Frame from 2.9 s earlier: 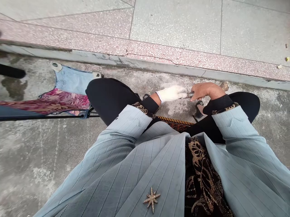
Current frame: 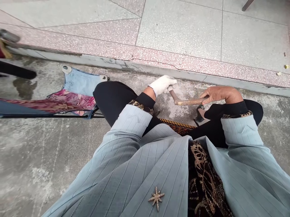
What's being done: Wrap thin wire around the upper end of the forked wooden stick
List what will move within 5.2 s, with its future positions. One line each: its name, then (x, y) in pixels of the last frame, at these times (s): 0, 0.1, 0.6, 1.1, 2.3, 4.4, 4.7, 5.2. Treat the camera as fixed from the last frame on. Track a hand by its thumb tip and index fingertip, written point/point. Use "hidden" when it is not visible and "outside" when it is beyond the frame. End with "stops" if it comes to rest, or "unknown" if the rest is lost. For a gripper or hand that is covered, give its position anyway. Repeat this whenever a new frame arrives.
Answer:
forked wooden stick: (188, 102) (189, 108) (182, 114) (201, 65) (179, 74) (186, 60) (196, 53) (195, 62)
coil of thin wire: (172, 83) (175, 87) (180, 84) (181, 87) hidden (181, 63) (184, 57) (187, 52)
left hand: (180, 82)/(175, 86) (182, 88)/(177, 91) (187, 81)/(183, 90) (186, 83)/(183, 92) (190, 91)/(186, 93) (189, 51)/(189, 62) (190, 53)/(192, 59) (190, 49)/(191, 54)
right hand: (203, 105)/(200, 105) (203, 109)/(201, 109) (199, 114)/(197, 116) (219, 81)/(207, 87) (197, 84)/(188, 94) (189, 65)/(189, 62) (197, 59)/(199, 58) (193, 66)/(196, 66)

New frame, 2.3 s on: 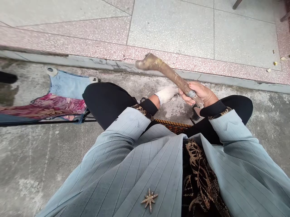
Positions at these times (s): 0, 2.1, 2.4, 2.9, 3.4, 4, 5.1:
forked wooden stick: (170, 74) (178, 58) (188, 51) (188, 61) (197, 58) (203, 49) (202, 49)
coil of thin wire: hidden (173, 62) (176, 56) (178, 51) (181, 64) (184, 67) (181, 63)
left hand: (184, 90)/(180, 92) (180, 49)/(181, 61) (182, 52)/(184, 58) (181, 48)/(182, 53) (187, 65)/(185, 71) (189, 64)/(190, 71) (184, 64)/(184, 64)
right hand: (189, 83)/(181, 94) (181, 64)/(181, 61) (189, 58)/(192, 56) (186, 65)/(189, 65) (194, 48)/(193, 58) (203, 43)/(197, 51) (200, 32)/(200, 47)

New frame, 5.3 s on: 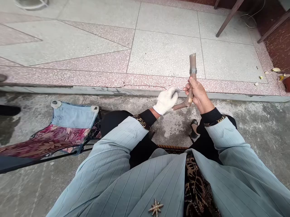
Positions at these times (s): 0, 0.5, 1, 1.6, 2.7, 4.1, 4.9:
forked wooden stick: (192, 84) (190, 84) (188, 84) (187, 81) (200, 78) (201, 77) (202, 76)
coil of thin wire: (175, 92) (175, 92) (174, 91) (173, 98) (172, 91) stops
left hand: (175, 94)/(179, 92) (177, 92)/(177, 89) (176, 91)/(173, 92) (176, 97)/(174, 101) (174, 93)/(177, 94) (176, 94)/(178, 96) (177, 92)/(179, 92)
right hand: (188, 73)/(190, 81) (186, 73)/(187, 81) (183, 76)/(185, 83) (182, 78)/(185, 84) (197, 68)/(197, 77) (197, 68)/(199, 78) (199, 69)/(200, 78)

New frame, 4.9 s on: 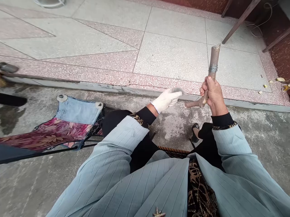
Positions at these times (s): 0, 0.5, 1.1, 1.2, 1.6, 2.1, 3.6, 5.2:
forked wooden stick: (210, 81) (205, 82) (208, 81) (208, 82) (204, 83) (206, 83) (199, 109) (196, 113)
coil of thin wire: (178, 92) (178, 94) (178, 93) (179, 93) (176, 91) (175, 90) hidden (182, 107)
left hand: (183, 95)/(185, 95) (181, 96)/(181, 99) (183, 95)/(185, 94) (182, 95)/(185, 94) (178, 91)/(180, 92) (181, 91)/(181, 92) unknown
right hand: (207, 73)/(207, 82) (201, 75)/(203, 84) (204, 74)/(205, 83) (204, 74)/(205, 83) (199, 76)/(201, 85) (202, 75)/(203, 84) (203, 108)/(196, 115) (192, 115)/(199, 115)

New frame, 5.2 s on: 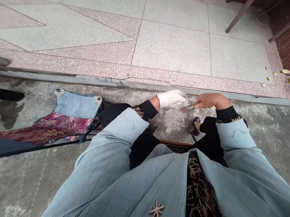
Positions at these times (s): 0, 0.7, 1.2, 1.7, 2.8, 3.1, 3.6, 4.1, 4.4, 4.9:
forked wooden stick: (197, 105) (199, 91) (199, 98) (199, 90) (199, 95) (198, 104) (198, 97) (198, 111) (194, 111) (196, 96)
coil of thin wire: (183, 99) (185, 94) (186, 97) (185, 100) (184, 108) (181, 105) (185, 110) (183, 103) (183, 106) (183, 103)
left hand: (187, 102)/(187, 103) (189, 96)/(189, 99) (189, 101)/(189, 103) (189, 103)/(189, 105) (189, 110)/(187, 112) (187, 106)/(186, 108) (190, 111)/(187, 114) (187, 106)/(185, 107) (187, 110)/(183, 112) (187, 101)/(187, 105)
right hand: (193, 108)/(200, 108) (198, 86)/(196, 95) (193, 101)/(198, 102) (193, 85)/(197, 92) (193, 92)/(196, 99) (196, 104)/(199, 109) (193, 97)/(197, 101) (196, 113)/(202, 115) (190, 112)/(199, 114) (193, 95)/(196, 100)

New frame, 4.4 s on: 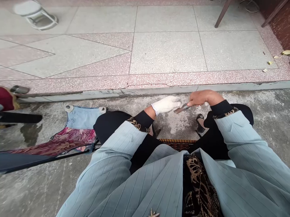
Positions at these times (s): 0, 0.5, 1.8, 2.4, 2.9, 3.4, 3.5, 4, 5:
forked wooden stick: (191, 105) (191, 89) (189, 87) (186, 92) (186, 95) (187, 90) (187, 89) (187, 86) (185, 90)
coil of thin wire: (178, 101) (178, 98) (180, 98) (178, 103) (179, 106) (176, 97) (176, 97) (173, 91) (174, 91)
left hand: (183, 104)/(180, 107) (180, 95)/(182, 99) (183, 98)/(184, 100) (182, 99)/(185, 102) (182, 107)/(185, 109) (179, 96)/(175, 99) (179, 95)/(175, 99) (176, 93)/(177, 90) (176, 93)/(178, 93)
right hand: (187, 107)/(196, 107) (187, 89)/(191, 94) (181, 88)/(185, 89) (181, 99)/(184, 97) (181, 104)/(184, 100) (180, 96)/(182, 94) (180, 94)/(183, 93) (180, 88)/(184, 89) (177, 89)/(182, 90)

